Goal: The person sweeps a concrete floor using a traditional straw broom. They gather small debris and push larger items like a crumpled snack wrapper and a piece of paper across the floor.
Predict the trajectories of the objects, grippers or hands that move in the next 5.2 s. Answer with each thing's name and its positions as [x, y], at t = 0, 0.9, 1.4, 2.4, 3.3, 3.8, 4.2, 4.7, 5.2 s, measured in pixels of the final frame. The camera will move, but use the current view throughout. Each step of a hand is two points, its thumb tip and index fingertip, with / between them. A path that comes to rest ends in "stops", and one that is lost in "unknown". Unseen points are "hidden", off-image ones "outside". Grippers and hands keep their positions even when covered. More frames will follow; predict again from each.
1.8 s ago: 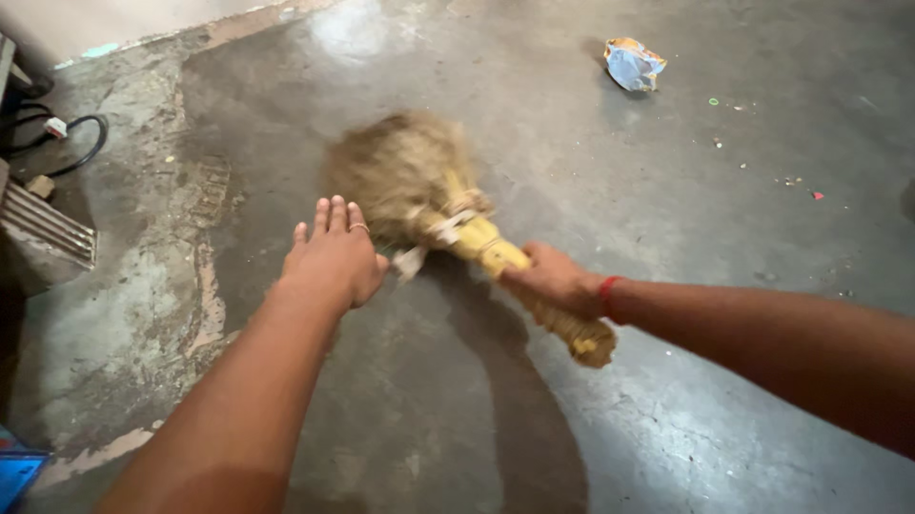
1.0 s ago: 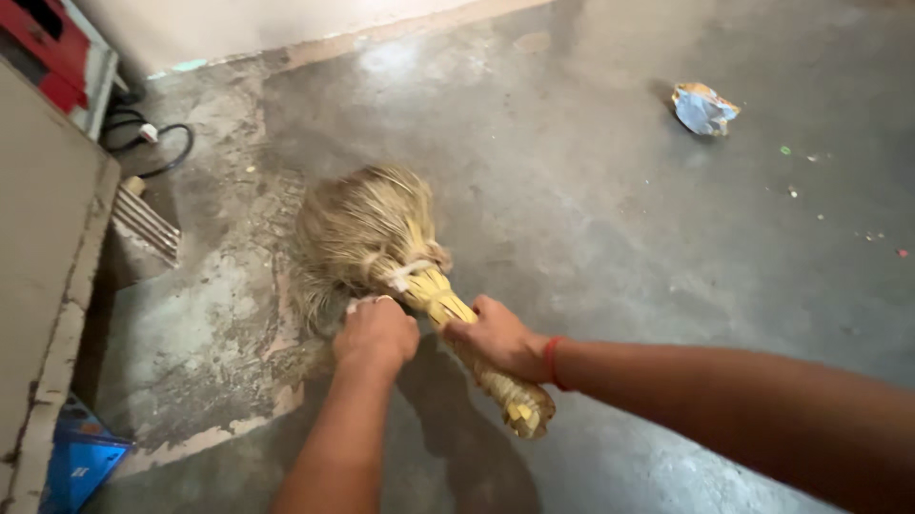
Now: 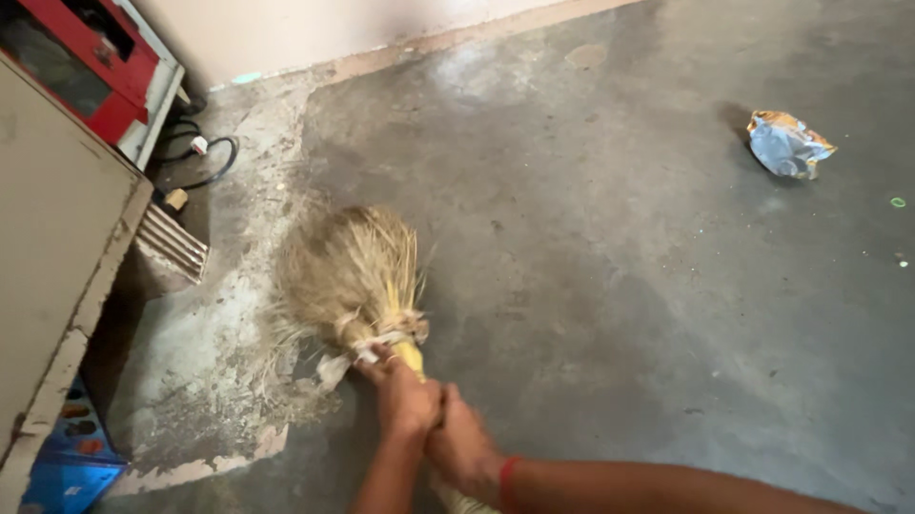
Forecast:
straw broom: [389, 340] [470, 300] [491, 292] [541, 280] [485, 291] [550, 265] [475, 295] [597, 254] [424, 255]
left hand: [431, 382]/[364, 345] [489, 321]/[452, 289] [510, 305]/[470, 278] [560, 294]/[516, 268] [505, 307]/[463, 282] [570, 279]/[523, 251] [497, 305]/[447, 292] [613, 270]/[567, 244] [439, 271]/[398, 250]
right hand: [414, 420]/[431, 393] [479, 387]/[502, 320] [488, 376]/[515, 305] [548, 362]/[576, 293] [506, 375]/[505, 331] [558, 354]/[583, 278] [519, 381]/[514, 304] [600, 332]/[626, 270] [450, 338]/[459, 271]

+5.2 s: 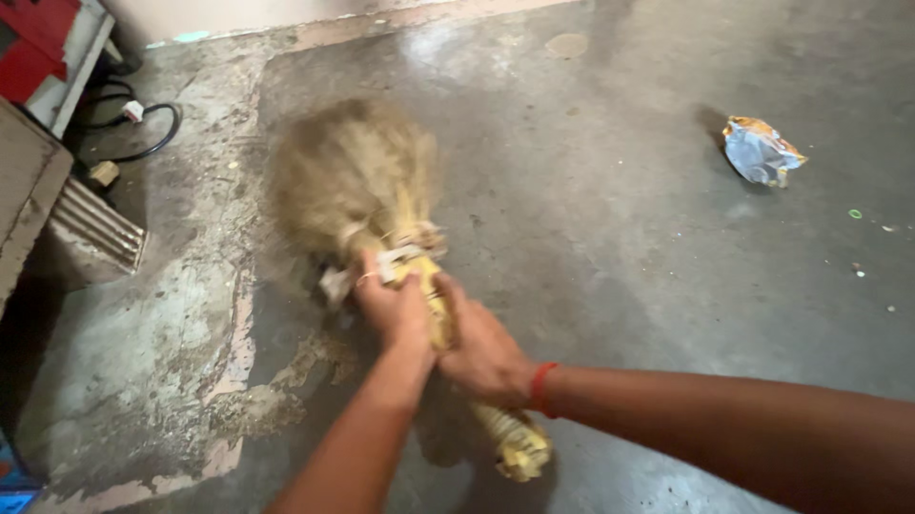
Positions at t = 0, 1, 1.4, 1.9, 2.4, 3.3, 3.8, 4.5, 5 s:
straw broom: [400, 256] [516, 220] [431, 257] [543, 240] [485, 196] [483, 165] [450, 233] [484, 167] [412, 220]
left hand: [416, 271]/[370, 248] [522, 240]/[485, 211] [446, 272]/[405, 255] [562, 256]/[519, 231] [456, 212]/[443, 200] [451, 302]/[430, 292] [429, 307]/[405, 299] [433, 294]/[413, 286] [406, 286]/[393, 280]
right hand: [429, 348]/[440, 274] [545, 307]/[551, 237] [470, 331]/[466, 269] [550, 316]/[579, 258] [502, 279]/[518, 219] [511, 241]/[517, 181] [487, 301]/[488, 245] [517, 252]/[525, 182] [449, 280]/[449, 229]

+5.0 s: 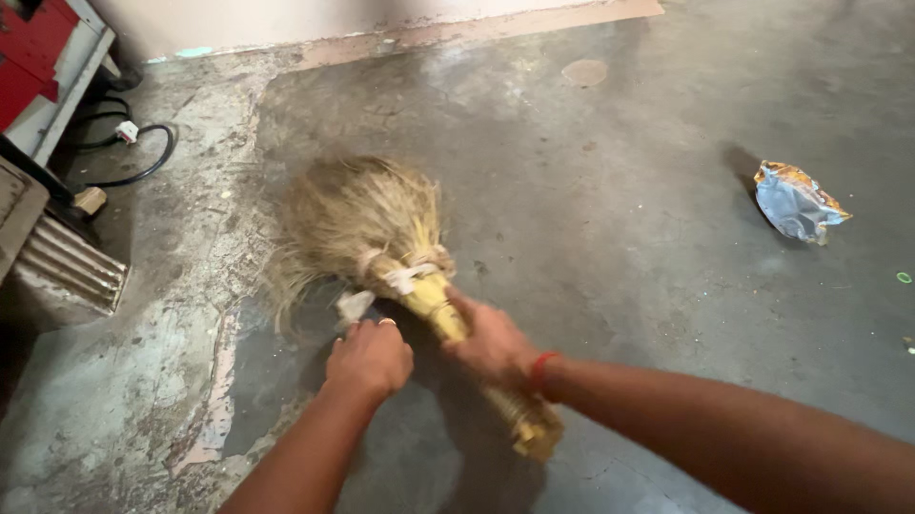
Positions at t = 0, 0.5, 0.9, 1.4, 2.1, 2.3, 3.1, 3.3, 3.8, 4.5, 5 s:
straw broom: [410, 274] [506, 208] [380, 249] [447, 235] [347, 267] [368, 266] [451, 199] [385, 248] [465, 220] [406, 199] [482, 191]
left hand: [402, 347]/[388, 335] [409, 342]/[392, 325] [395, 350]/[377, 334] [397, 345]/[374, 327] [337, 346]/[317, 314] [336, 355]/[312, 320] [346, 232]/[334, 199] [336, 240]/[325, 204] [369, 241]/[368, 210] [356, 223]/[348, 195] [369, 255]/[359, 218]
right hand: [449, 345]/[452, 283] [521, 284]/[538, 224] [418, 325]/[421, 256] [482, 300]/[483, 244] [397, 336]/[382, 268] [412, 332]/[401, 273] [483, 279]/[486, 217] [431, 319]/[424, 254] [493, 286]/[502, 231] [428, 263]/[440, 211] [495, 254]/[514, 204]

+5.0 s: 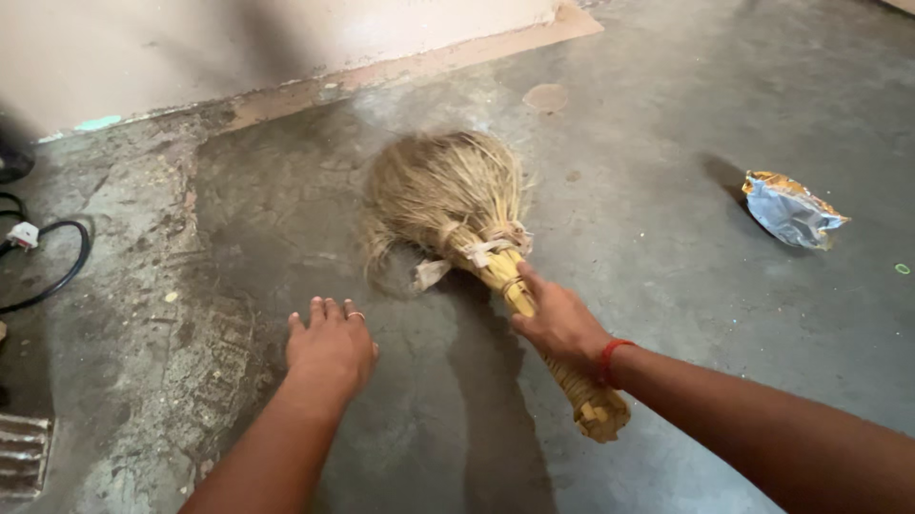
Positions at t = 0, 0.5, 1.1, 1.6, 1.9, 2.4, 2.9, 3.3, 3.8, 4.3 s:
straw broom: [488, 250] [405, 248] [426, 255] [433, 208] [333, 291] [429, 231] [291, 252] [347, 262] [504, 159] [337, 263]
left hand: [369, 343]/[346, 299] [353, 341]/[331, 297] [339, 369]/[315, 324] [337, 350]/[313, 307] [291, 361]/[268, 325] [347, 369]/[307, 329] [284, 350]/[243, 314] [279, 331]/[263, 300] [326, 303]/[309, 271] [300, 314]/[280, 281]
right hand: [518, 320]/[523, 258] [454, 325]/[448, 252] [474, 317]/[466, 261] [458, 281]/[467, 220] [395, 353]/[379, 288] [461, 292]/[462, 236] [347, 322]/[339, 257] [406, 312]/[393, 265] [516, 229]/[530, 176] [393, 320]/[378, 265]

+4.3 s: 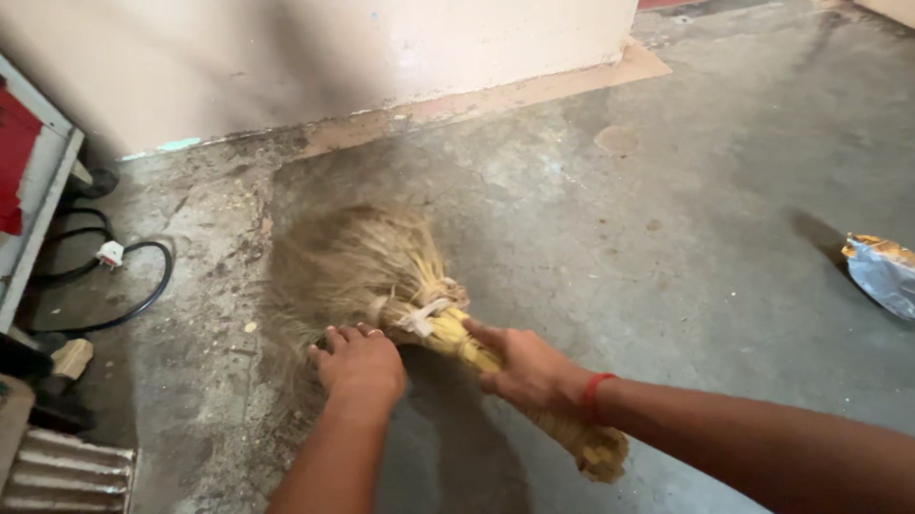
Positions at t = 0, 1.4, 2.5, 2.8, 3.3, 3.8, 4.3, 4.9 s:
straw broom: [427, 314] [374, 292] [426, 256] [531, 203] [425, 187] [465, 222] [438, 187] [339, 240]
left hand: [381, 360]/[359, 323] [293, 412]/[265, 374] [392, 291]/[371, 246] [405, 270]/[391, 226] [397, 255]/[375, 217] [404, 259]/[394, 226] [399, 225]/[382, 185] [288, 264]/[268, 230]
right hand: [486, 379]/[465, 317] [424, 339]/[412, 295] [464, 311]/[458, 268] [542, 256]/[555, 215] [442, 254]/[457, 208] [482, 282]/[492, 240] [440, 260]/[459, 211] [374, 295]/[373, 254]

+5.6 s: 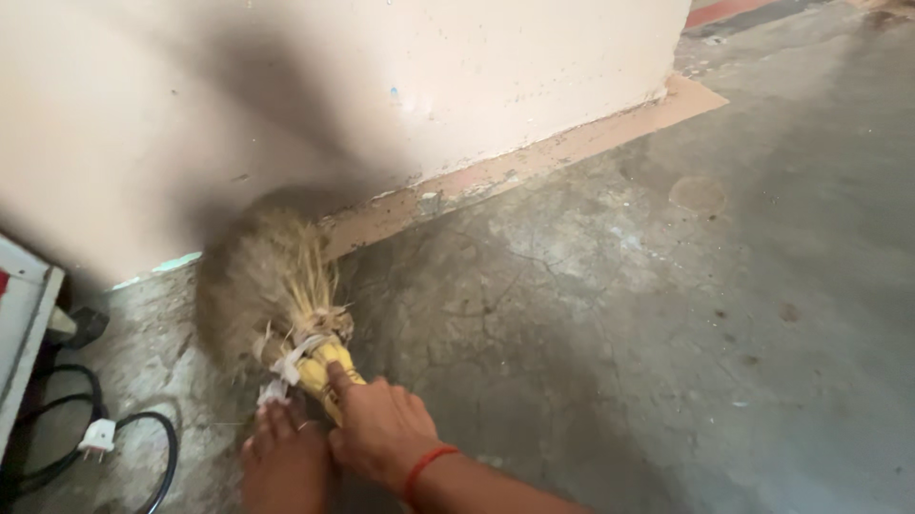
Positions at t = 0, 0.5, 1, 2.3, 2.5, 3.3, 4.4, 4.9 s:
straw broom: [306, 350] [447, 298] [636, 259] [794, 307] [779, 342] outside outside outside
left hand: [331, 439]/[290, 402] [360, 408]/[338, 382] [471, 375]/[449, 336] [657, 336]/[641, 279] [664, 359]/[649, 304] [737, 401]/[709, 327] [798, 371]/[774, 287] [858, 420]/[853, 338]
right hand: [340, 436]/[337, 365] [468, 366]/[475, 311] [643, 342]/[653, 285] [815, 413]/[820, 340] [833, 459]/[797, 374] outside outside outside

